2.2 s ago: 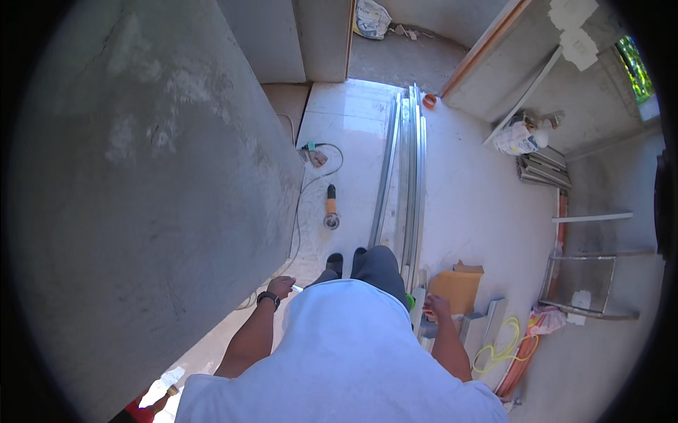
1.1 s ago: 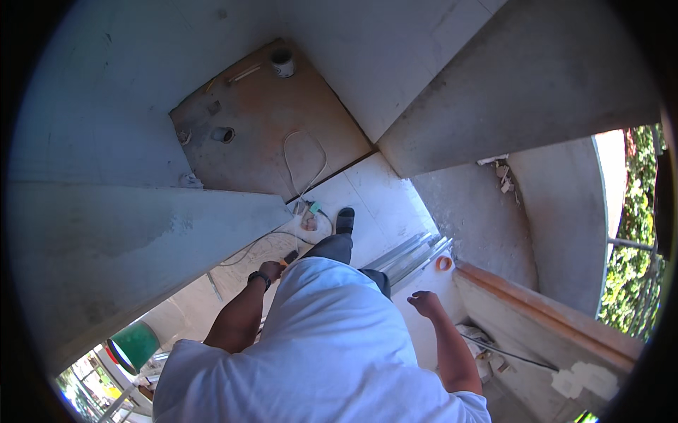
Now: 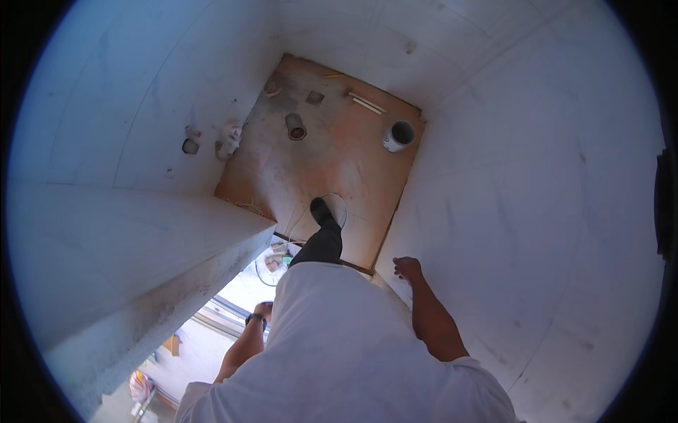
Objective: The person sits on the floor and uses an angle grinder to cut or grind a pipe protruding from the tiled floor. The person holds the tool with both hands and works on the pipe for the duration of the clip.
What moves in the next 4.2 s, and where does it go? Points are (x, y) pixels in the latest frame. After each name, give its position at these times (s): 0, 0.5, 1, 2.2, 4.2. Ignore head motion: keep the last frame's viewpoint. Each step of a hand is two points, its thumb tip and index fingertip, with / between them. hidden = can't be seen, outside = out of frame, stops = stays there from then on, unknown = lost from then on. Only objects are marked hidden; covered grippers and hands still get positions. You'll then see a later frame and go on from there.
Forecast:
left hand: (278, 307)/(275, 306) (276, 211)/(275, 219) (319, 181)/(313, 191) (306, 150)/(305, 154) (251, 176)/(253, 180)
right hand: (393, 259)/(394, 263) (387, 165)/(393, 166) (367, 124)/(368, 123) (299, 125)/(291, 121) (305, 135)/(308, 133)

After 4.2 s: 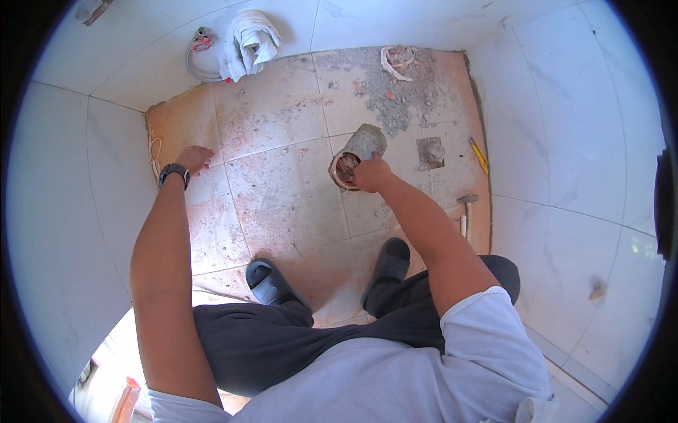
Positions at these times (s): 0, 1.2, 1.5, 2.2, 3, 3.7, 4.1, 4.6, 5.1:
left hand: (214, 151)/(212, 157) (189, 156)/(187, 157) (185, 154)/(180, 160) (192, 162)/(193, 159) (196, 162)/(190, 157) (230, 137)/(222, 146) (239, 133)/(229, 138) (238, 132)/(228, 139) (240, 125)/(231, 133)
right hand: (357, 182)/(364, 181) (402, 118)/(412, 125) (399, 115)/(407, 118) (414, 120)/(418, 121) (420, 123)/(422, 124) (362, 204)/(357, 191) (364, 217)/(352, 204) (353, 210)/(342, 190) (372, 211)/(366, 210)

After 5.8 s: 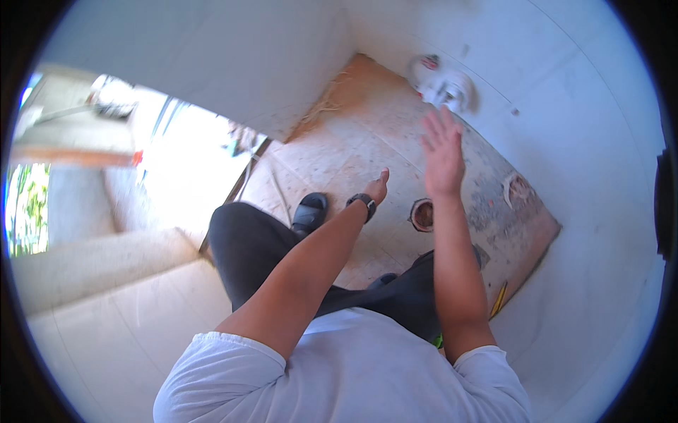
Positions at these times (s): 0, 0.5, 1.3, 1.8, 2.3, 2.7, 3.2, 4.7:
orange and black corded angle grinder: hidden hidden hidden (194, 64) (265, 56) (258, 62) (181, 108) (153, 157)
left hand: (392, 161)/(387, 177) (347, 180)/(328, 194) (133, 132)/(147, 117) (180, 85)/(184, 85) (264, 73)/(257, 70) (258, 79)/(256, 80) (197, 111)/(200, 112) (140, 145)/(151, 140)
right hand: (438, 129)/(417, 121) (473, 194)/(471, 206) (228, 117)/(267, 67) (107, 85)/(105, 39) (113, 79)/(127, 41) (114, 78)/(130, 32) (137, 93)/(171, 47) (432, 365)/(435, 374)

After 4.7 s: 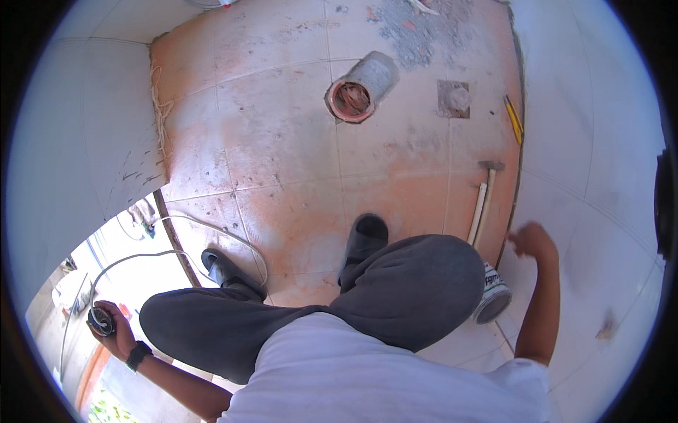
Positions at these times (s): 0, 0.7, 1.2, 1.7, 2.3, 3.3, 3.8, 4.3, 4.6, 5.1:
orange and black corded angle grinder: (102, 319) hidden hidden (438, 108) (408, 120) (393, 126) (384, 125) stops
left hand: (91, 320)/(92, 307) (73, 330)/(65, 295) outside (401, 172)/(398, 163) (403, 199)/(388, 162) (385, 141)/(386, 140) (393, 130)/(386, 133) (390, 131)/(382, 132) stops
right hand: (508, 247)/(519, 253) (117, 241)/(130, 175) unknown

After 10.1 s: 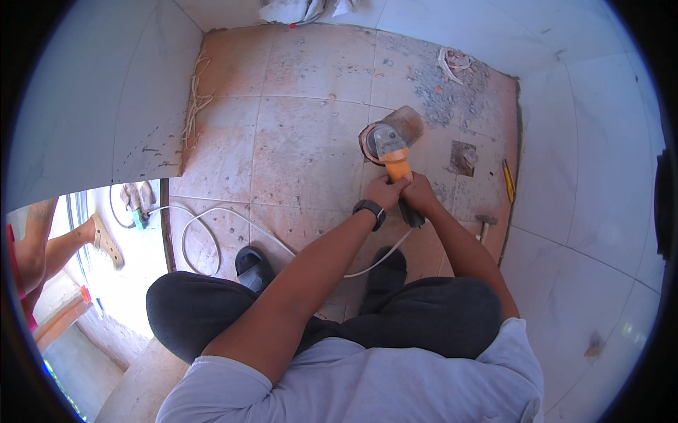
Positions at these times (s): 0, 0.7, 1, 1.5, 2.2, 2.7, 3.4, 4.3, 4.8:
orange and black corded angle grinder: (398, 169) (398, 172) (397, 169) (397, 169) (397, 171) (398, 171) (398, 171) (409, 169) (416, 168)
left hand: (408, 176)/(395, 179) (408, 179)/(397, 182) (408, 176)/(395, 179) (407, 176)/(396, 180) (409, 178)/(396, 181) (410, 177)/(396, 181) (410, 178)/(396, 182) (420, 176)/(408, 177) (426, 170)/(425, 181)
right hand: (398, 183)/(400, 179) (397, 187)/(400, 182) (396, 184)/(399, 180) (396, 184)/(399, 180) (397, 186)/(400, 182) (398, 184)/(400, 180) (399, 185)/(402, 180) (409, 182)/(412, 176) (417, 192)/(421, 189)

